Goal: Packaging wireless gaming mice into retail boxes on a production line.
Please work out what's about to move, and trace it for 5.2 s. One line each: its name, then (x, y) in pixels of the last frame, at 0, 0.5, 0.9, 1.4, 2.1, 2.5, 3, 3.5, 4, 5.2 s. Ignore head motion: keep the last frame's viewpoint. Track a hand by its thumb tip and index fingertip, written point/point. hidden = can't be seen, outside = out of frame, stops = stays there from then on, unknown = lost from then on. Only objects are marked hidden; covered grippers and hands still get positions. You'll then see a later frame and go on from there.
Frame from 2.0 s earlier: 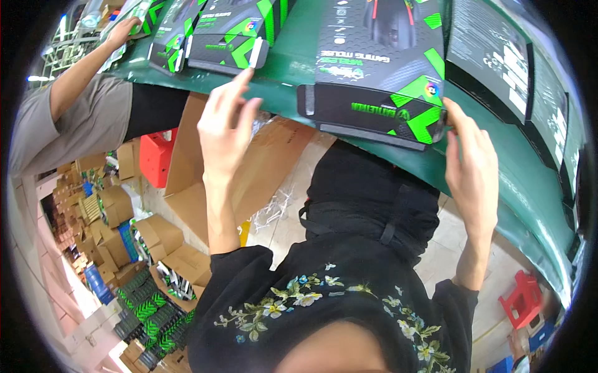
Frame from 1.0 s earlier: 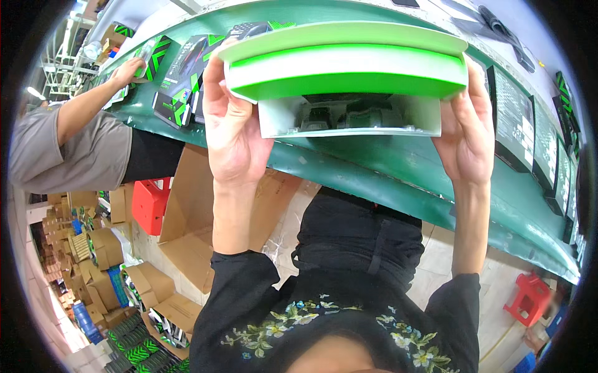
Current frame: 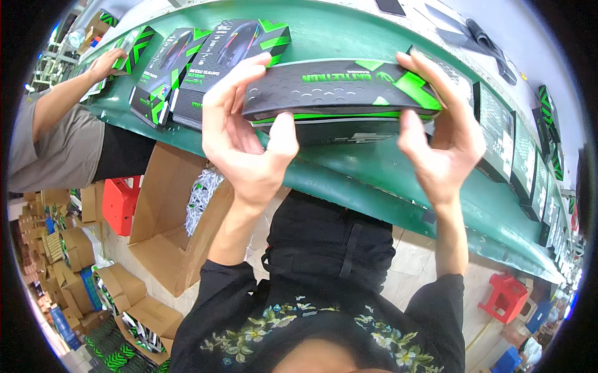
black and green gaming mouse box: (341, 101) (336, 122) (339, 94) (356, 79) stops
black and green gaming mouse box: (224, 58) (224, 58) (224, 58) (224, 58) (259, 100) (260, 103) (259, 102) (258, 103) (268, 107) (277, 99)
short white tape backing strip: hidden hidden hidden hidden (206, 142) (215, 150) (212, 153) (239, 204) (163, 175) hidden
short white tape backing strip: hidden hidden hidden (270, 123) (312, 148) (313, 151) (311, 154) hidden hidden hidden
left hand: (295, 120)/(262, 71) (259, 155)/(258, 90) (303, 118)/(298, 83) (284, 61)/(255, 25) (216, 146)/(212, 116) (215, 144)/(213, 135) (208, 144)/(204, 141) (244, 190)/(242, 187) (158, 166)/(159, 161) (226, 169)/(248, 127)
right hand: (407, 116)/(417, 60) (424, 146)/(407, 94) (394, 110)/(410, 52) (427, 88)/(458, 58) (322, 147)/(322, 137) (322, 138)/(324, 133) (328, 156)/(327, 147) (270, 192)/(267, 174) (348, 157)/(330, 128) (351, 152)/(323, 120)

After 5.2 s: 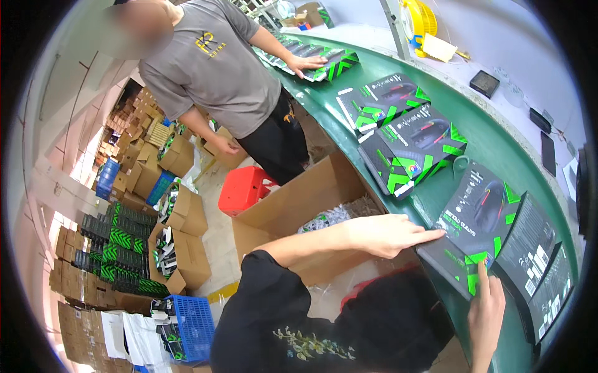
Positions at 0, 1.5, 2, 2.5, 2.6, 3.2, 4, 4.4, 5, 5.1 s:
black and green gaming mouse box: (472, 224) (482, 247) (480, 240) (487, 248) (486, 252) (478, 238) (515, 251) (532, 254) stops
black and green gaming mouse box: (411, 149) (411, 149) (411, 149) (411, 149) (411, 149) (411, 149) (411, 149) (446, 174) (453, 202) (454, 205)
short white tape backing strip: (404, 189) (404, 189) (404, 189) (404, 189) (404, 189) (404, 189) (404, 189) (404, 189) (449, 247) (461, 263)
left hand: (400, 244)/(441, 229) (461, 200)/(468, 208) (472, 212)/(474, 193) (458, 238)/(466, 221) (454, 234)/(464, 229) (444, 225)/(463, 211) (515, 256)/(489, 182) (433, 177)/(412, 150) (417, 202)/(415, 187) (414, 201)/(414, 193)
right hand: (484, 294)/(487, 261) (557, 266)/(545, 240) (532, 250)/(536, 225) (529, 272)/(529, 251) (533, 282)/(533, 257) (522, 281)/(540, 234) (545, 269)/(562, 240) (549, 215)/(557, 192) (485, 247)/(491, 223) (492, 243)/(498, 225)

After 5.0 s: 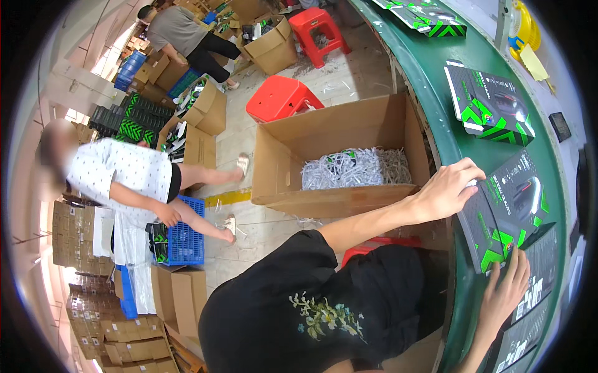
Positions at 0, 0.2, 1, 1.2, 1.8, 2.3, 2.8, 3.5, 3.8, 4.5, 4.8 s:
black and green gaming mouse box: (505, 210) (504, 213) (503, 231) (504, 232) (503, 233) (506, 239) stops
short white tape backing strip: hidden hidden (457, 206) (409, 169) hidden hidden hidden hidden hidden hidden hidden
short white tape backing strip: (491, 253) (492, 272) (491, 294) (493, 294) (491, 295) (492, 295) (493, 296) (490, 303) (489, 302) (492, 302) (495, 302)
left hand: (476, 190)/(480, 174) (475, 187)/(477, 179) (459, 197)/(460, 193) (416, 163)/(415, 160) (441, 184)/(449, 182) (452, 218)/(471, 209) (446, 235)/(465, 231) (453, 251)/(471, 246) (454, 249)/(471, 244) (453, 260)/(471, 256) (453, 262)/(471, 258)
right hand: (504, 267)/(519, 250) (511, 268)/(522, 256) (493, 291)/(498, 290) (494, 289)/(498, 289) (497, 285)/(499, 289) (492, 291)/(498, 289) (492, 294)/(495, 292) (494, 303)/(500, 300) stops

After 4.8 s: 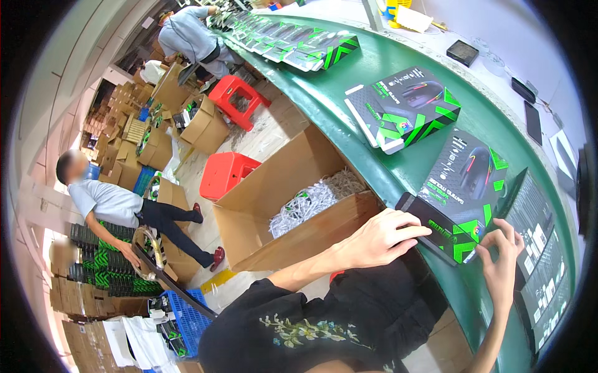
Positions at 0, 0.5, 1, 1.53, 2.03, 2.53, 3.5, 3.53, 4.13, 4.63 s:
black and green gaming mouse box: (458, 194) (462, 198) (466, 203) (469, 202) (484, 197) (478, 206) (481, 202) stops
short white tape backing strip: (470, 256) (471, 262) (397, 234) hidden hidden hidden hidden hidden hidden hidden
left hand: (413, 244)/(428, 232) (421, 259)/(440, 245) (386, 232)/(393, 227) (410, 212)/(441, 205) (444, 176)/(451, 156) (432, 157)/(442, 139) (417, 167)/(423, 143) (420, 170)/(426, 149) (414, 208)/(425, 178) (417, 191)/(419, 158)
right hand: (482, 251)/(488, 248) (482, 264)/(485, 258) (451, 283)/(466, 263) (492, 272)/(493, 239) (509, 256)/(516, 228) (518, 251)/(519, 203) (514, 246)/(511, 217) (514, 251)/(513, 225) (509, 256)/(505, 235) (492, 259)/(501, 227)

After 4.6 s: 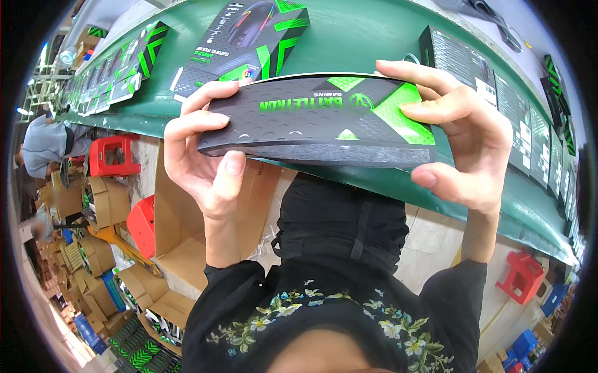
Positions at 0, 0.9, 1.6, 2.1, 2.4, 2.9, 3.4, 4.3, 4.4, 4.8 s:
black and green gaming mouse box: (318, 121) (306, 133) (315, 101) (393, 53) (388, 56) stops
black and green gaming mouse box: (243, 47) (243, 47) (243, 47) (254, 57) (268, 59) (280, 99) (292, 96) (290, 110) (301, 111) (303, 115)
short white tape backing strip: hidden hidden hidden (267, 106) (331, 80) (359, 140) (377, 139) (336, 223) (319, 225) (320, 211)
short white tape backing strip: (177, 78) (177, 78) (177, 78) (209, 98) (224, 107) (237, 158) (248, 158) (246, 162) (251, 163) (254, 173)
long white tape backing strip: hidden hidden hidden (230, 115) (282, 112) (300, 168) (314, 166) (314, 179) (315, 181) (299, 190)
left hand: (244, 155)/(216, 116) (216, 188)/(237, 142) (327, 122)/(252, 74) (211, 63)/(199, 58) (231, 99)/(222, 86) (236, 146)/(231, 137) (249, 140)/(241, 135) (234, 169)/(232, 167) (236, 173)/(232, 173) (241, 168)/(238, 157)
right hand: (422, 168)/(408, 113) (460, 195)/(433, 171) (365, 124)/(416, 45) (420, 30)/(430, 10) (339, 94)/(337, 59) (360, 127)/(360, 117) (375, 124)/(380, 120) (345, 209)/(339, 195) (328, 212)/(319, 198) (327, 200)/(319, 191)

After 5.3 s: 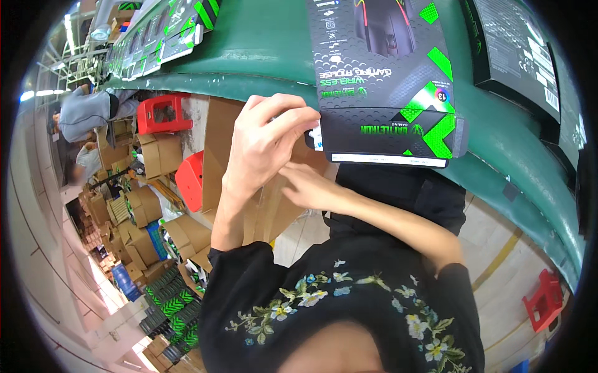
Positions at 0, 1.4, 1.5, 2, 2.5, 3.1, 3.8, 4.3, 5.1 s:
black and green gaming mouse box: (388, 76) (411, 79) (415, 79) (415, 90) (427, 93) (437, 103) (454, 87) (457, 88) (475, 84)
short white tape backing strip: (318, 136) hidden hidden (340, 150) hidden hidden hidden hidden hidden
long white tape backing strip: (388, 160) (405, 179) (408, 179) (415, 181) (426, 183) (429, 193) (471, 209) (500, 222) (285, 209)
left hand: (311, 123)/(312, 117) (350, 124)/(354, 117) (355, 123)/(358, 115) (321, 146)/(324, 143) (200, 175)/(197, 173) (364, 161)/(354, 128) (367, 151)/(362, 122) (376, 100)/(384, 78) (364, 87)/(415, 66)
right hand: (286, 186)/(278, 167) (536, 165)/(533, 139) (538, 163)/(536, 139) (515, 161)/(515, 135) (511, 168)/(511, 139) (406, 187)/(398, 176) (399, 175)/(393, 159) (528, 237)/(537, 243) (539, 194)/(549, 159)

